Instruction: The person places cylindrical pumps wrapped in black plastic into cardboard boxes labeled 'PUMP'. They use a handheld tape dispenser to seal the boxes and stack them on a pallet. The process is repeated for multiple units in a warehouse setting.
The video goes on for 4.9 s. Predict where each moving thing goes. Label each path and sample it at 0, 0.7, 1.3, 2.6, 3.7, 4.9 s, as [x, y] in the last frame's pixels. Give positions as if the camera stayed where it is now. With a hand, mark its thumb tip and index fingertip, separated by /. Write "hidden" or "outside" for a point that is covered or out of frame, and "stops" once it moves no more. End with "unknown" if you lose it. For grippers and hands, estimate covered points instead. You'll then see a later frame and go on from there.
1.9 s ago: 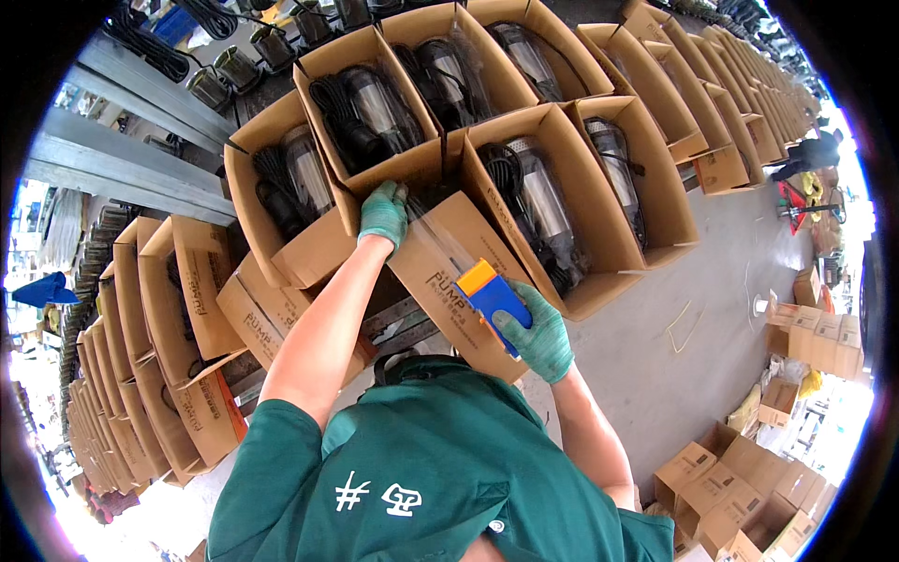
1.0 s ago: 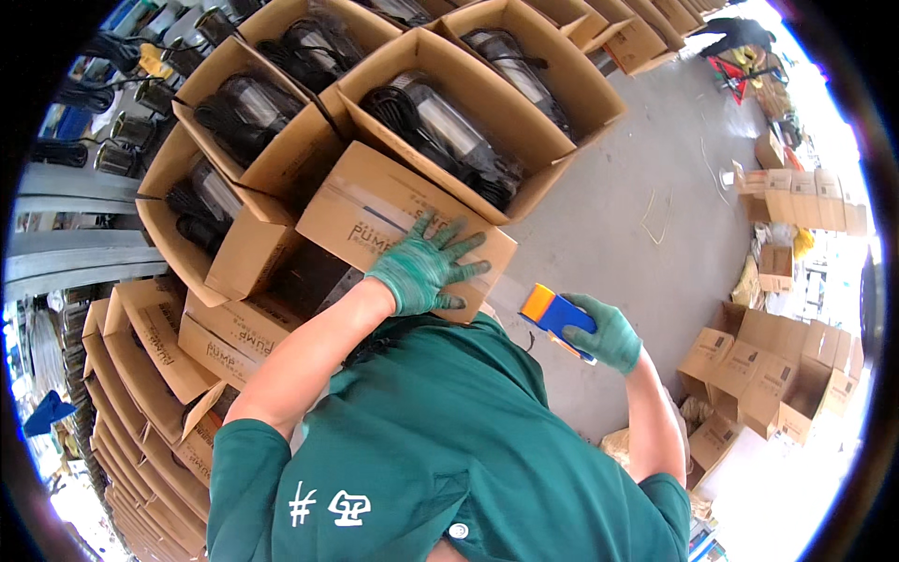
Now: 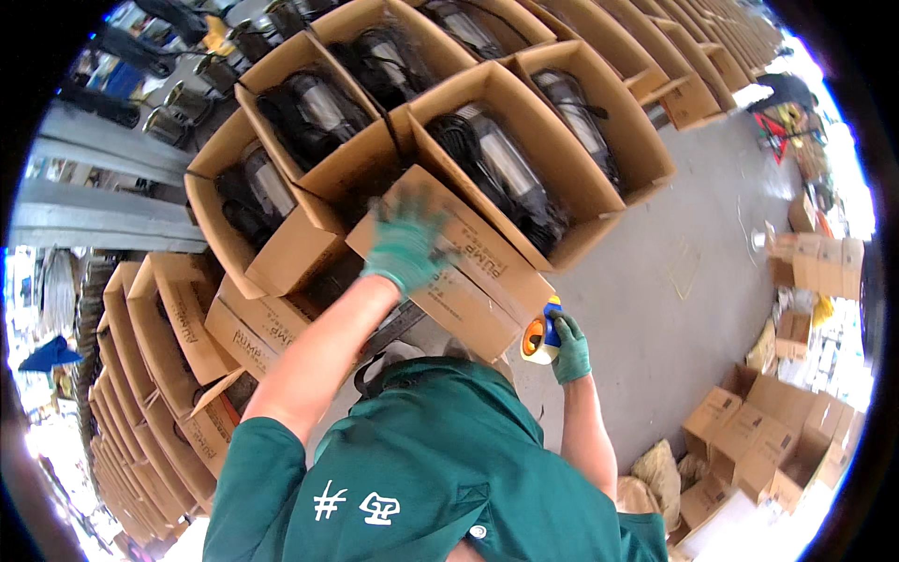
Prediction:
blue and orange tape dispenser: [542, 332] [477, 332] [387, 331] [481, 232] [371, 343] [417, 258]
cardboard PUMP box: [452, 264] [500, 348] [252, 371] [245, 391] stops
cardboard PUMP box: [260, 197] [260, 197] [260, 197] [336, 282] [358, 270] [357, 280]
left hand: [451, 255]/[443, 204] [449, 252]/[434, 256] [166, 326]/[167, 330] [380, 338]/[361, 359] [318, 179]/[313, 221] [338, 271]/[358, 237]
right hand: [555, 319]/[549, 313] [634, 337]/[607, 325] [386, 351]/[384, 337] [456, 276]/[471, 273] [384, 364]/[384, 325] [437, 261]/[444, 229]

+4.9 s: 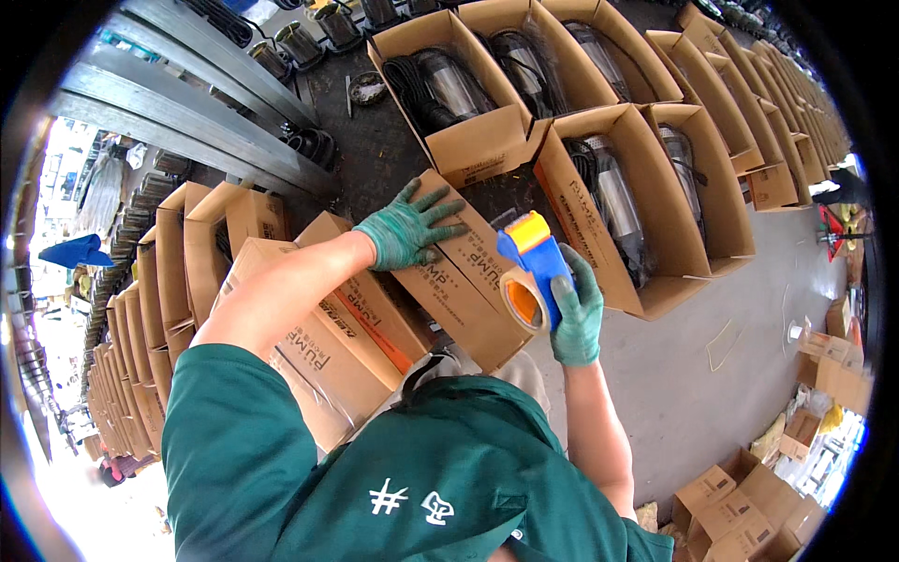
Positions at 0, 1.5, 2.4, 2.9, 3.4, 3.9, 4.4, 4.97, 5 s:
blue and orange tape dispenser: [532, 267] [478, 286] [542, 359] [551, 337] [615, 391] [634, 255] [642, 275] stops
cardboard PUMP box: [461, 270] [447, 255] [476, 273] [474, 276] [481, 296] [736, 272] stops
cardboard PUMP box: [618, 211] [618, 211] [618, 211] [618, 211] [618, 211] [618, 211] [625, 206] [632, 199] [632, 199]
left hand: [434, 254]/[463, 228] [400, 206]/[402, 192] [501, 361]/[535, 345] [500, 291]/[516, 258] [494, 275]/[494, 250] [533, 130]/[528, 107] [555, 157]/[550, 159] [566, 124]/[564, 109] [564, 118]/[561, 101]
right hand: [556, 276]/[560, 247] [478, 303]/[496, 275] [543, 380]/[553, 354] [550, 342]/[560, 331] [633, 410]/[639, 388] [644, 266]/[646, 248] [654, 294]/[655, 264] [653, 291]/[649, 250] [654, 290]/[649, 251]

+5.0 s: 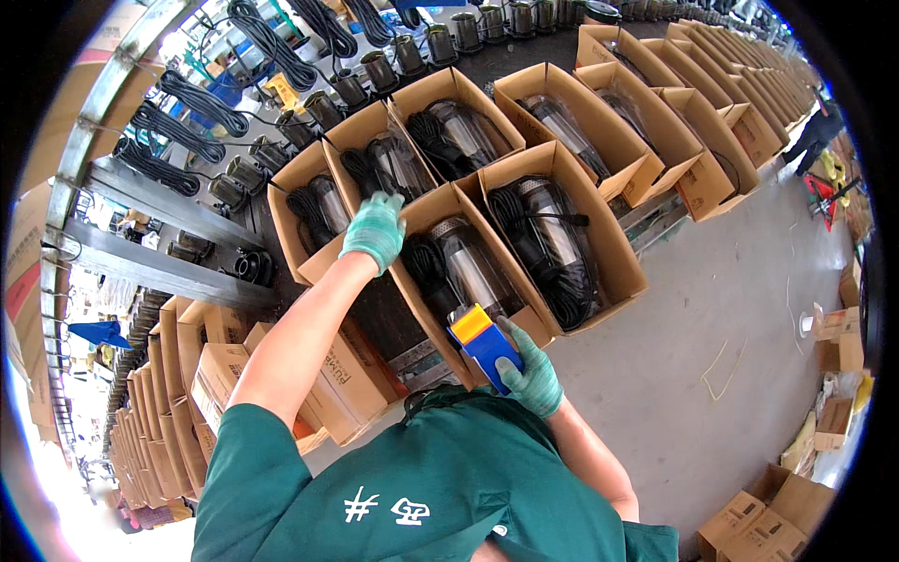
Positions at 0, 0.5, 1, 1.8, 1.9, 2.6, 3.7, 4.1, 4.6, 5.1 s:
blue and orange tape dispenser: [486, 346] [486, 347] [481, 344] [483, 345] [482, 343] [510, 298] [500, 329] [496, 330] [508, 336] [561, 377]
cardboard PUMP box: [464, 278] [462, 280] [466, 289] [468, 291] [469, 290] [454, 293] [454, 309] [458, 308] [463, 304] [473, 308]
left hand: [401, 220]/[399, 203] [421, 256]/[410, 223] [440, 241]/[428, 245] [479, 208]/[450, 223] [475, 213]/[448, 223] [407, 255]/[396, 236] [434, 282]/[432, 270] [445, 278]/[450, 276] [412, 243]/[409, 242] [443, 278]/[452, 257]
right hand: [497, 362]/[503, 321] [498, 366]/[505, 325] [490, 363]/[500, 323] [485, 366]/[500, 325] [485, 367]/[499, 326] [509, 313]/[528, 283] [504, 348]/[513, 313] [502, 349]/[512, 313] [510, 348]/[520, 322] [563, 393]/[575, 364]

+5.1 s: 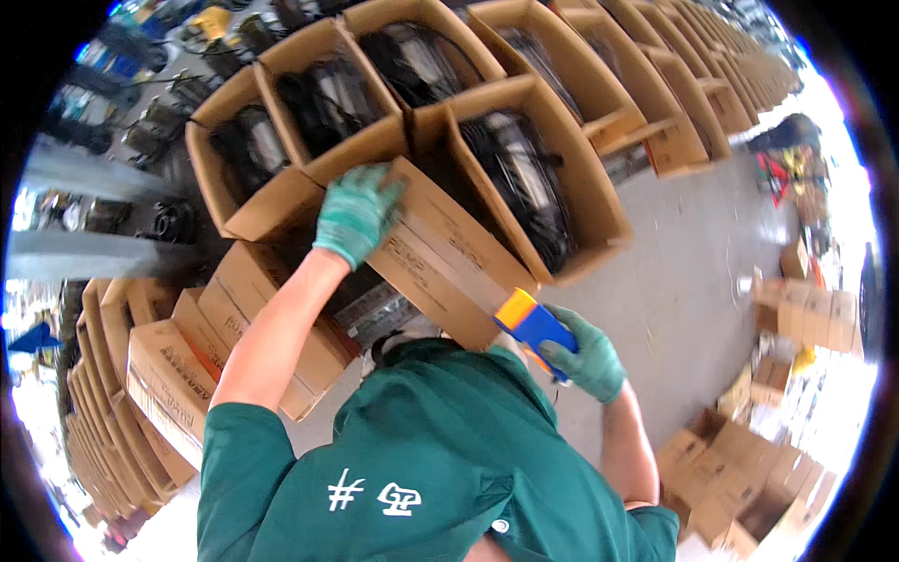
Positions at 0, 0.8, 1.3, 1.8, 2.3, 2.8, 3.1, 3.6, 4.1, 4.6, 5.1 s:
blue and orange tape dispenser: [535, 329] [517, 339] [508, 330] [495, 316] [477, 298] [465, 308] [468, 292] [409, 359] [331, 318] stops
cardboard PUMP box: [438, 256] [428, 247] [441, 256] [386, 310] [194, 380] [211, 360] stops
cardboard PUMP box: [246, 155] [246, 155] [246, 155] [246, 155] [246, 155] [251, 160] [265, 197] [321, 260] [338, 249] stops
left hand: [391, 219]/[401, 194] [504, 339]/[524, 306] [383, 179]/[367, 191] [247, 198]/[247, 204] [210, 229]/[191, 211] [271, 221]/[255, 206] [313, 266]/[292, 253] [324, 319]/[322, 295] [284, 223]/[278, 231] [281, 217]/[268, 228] [294, 200]/[276, 236]
right hand: [541, 348]/[547, 313] [513, 337]/[510, 331] [514, 304]/[497, 298] [549, 352]/[526, 341] [481, 338]/[473, 324] [474, 347]/[465, 334] [478, 332]/[469, 319] [431, 386]/[425, 335] [341, 346]/[340, 294] [344, 347]/[346, 291] [343, 343]/[347, 290]

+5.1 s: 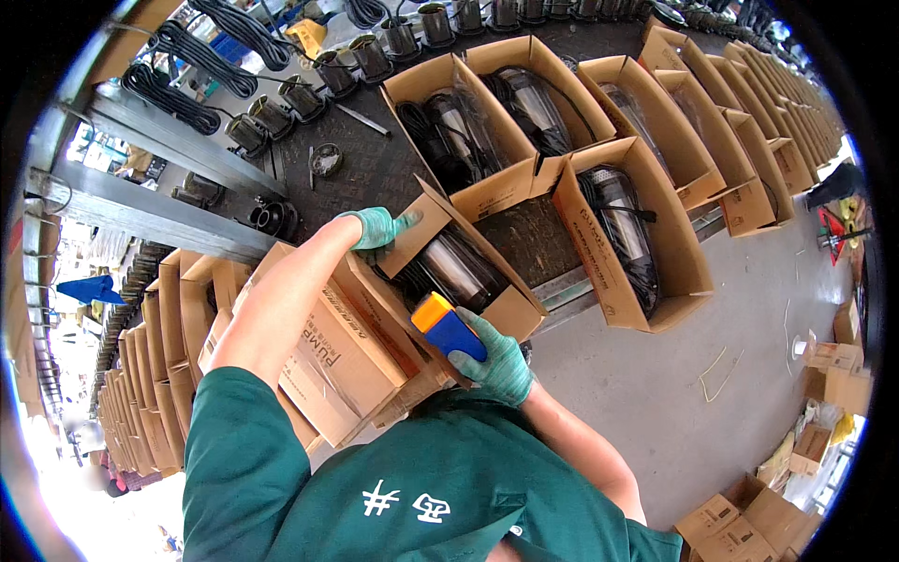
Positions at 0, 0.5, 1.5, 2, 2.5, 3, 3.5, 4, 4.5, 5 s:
blue and orange tape dispenser: [448, 330] [450, 334] [491, 282] [524, 286] [505, 252] [512, 252] [516, 254] [516, 284] [507, 283] [498, 283]
cardboard PUMP box: [452, 270] [453, 272] [434, 289] [460, 298] [496, 299] [500, 298] [505, 294] [494, 299] [491, 301] [494, 294]
left hand: [415, 219]/[390, 250] [440, 209]/[410, 220] [407, 223]/[396, 210] [415, 227]/[400, 236] [422, 249]/[418, 251] [409, 267]/[415, 280] [448, 240]/[427, 237] [435, 250]/[428, 249] [455, 245]/[453, 242] [416, 253]/[413, 249]
right hand: [452, 358]/[462, 311] [453, 362]/[462, 313] [495, 299]/[506, 262] [527, 304]/[536, 268] [514, 261]/[513, 228] [522, 257]/[521, 228] [529, 261]/[521, 224] [527, 298]/[520, 263] [517, 296]/[512, 260] [497, 298]/[496, 266]

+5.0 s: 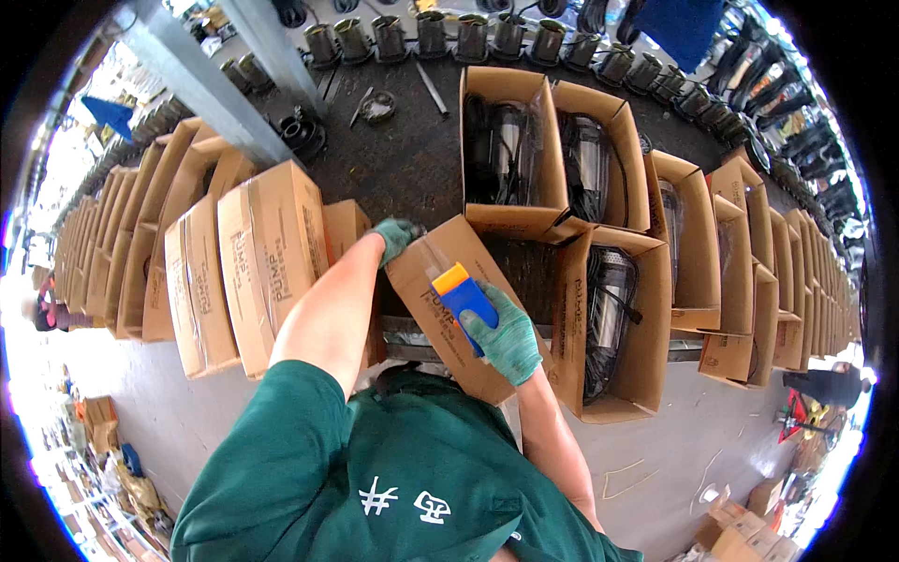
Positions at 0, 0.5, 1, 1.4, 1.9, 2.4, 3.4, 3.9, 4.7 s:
blue and orange tape dispenser: [465, 302] [562, 438] [531, 409] [518, 419] [480, 389] [503, 388] [535, 383] [485, 320] [491, 324]
cardboard PUMP box: [457, 306] [480, 325] [477, 311] [466, 304] [410, 269] [430, 305] stops
cardboard PUMP box: [508, 152] [508, 152] [508, 152] [508, 152] [508, 152] [498, 147] [514, 278] [492, 268] [503, 266]
left hand: [405, 234]/[404, 228] [473, 298]/[494, 283] [479, 399]/[518, 387] [519, 404]/[545, 381] [422, 378]/[459, 373] [475, 214]/[472, 188] [477, 251]/[485, 228] [472, 205]/[470, 204] [550, 192]/[496, 195]
right hand: [457, 315]/[471, 285] [557, 456]/[572, 423] [526, 435]/[539, 404] [513, 424]/[512, 416] [477, 401]/[474, 395] [498, 403]/[500, 391] [520, 412]/[549, 381] [478, 346]/[507, 311] [479, 348]/[507, 313]

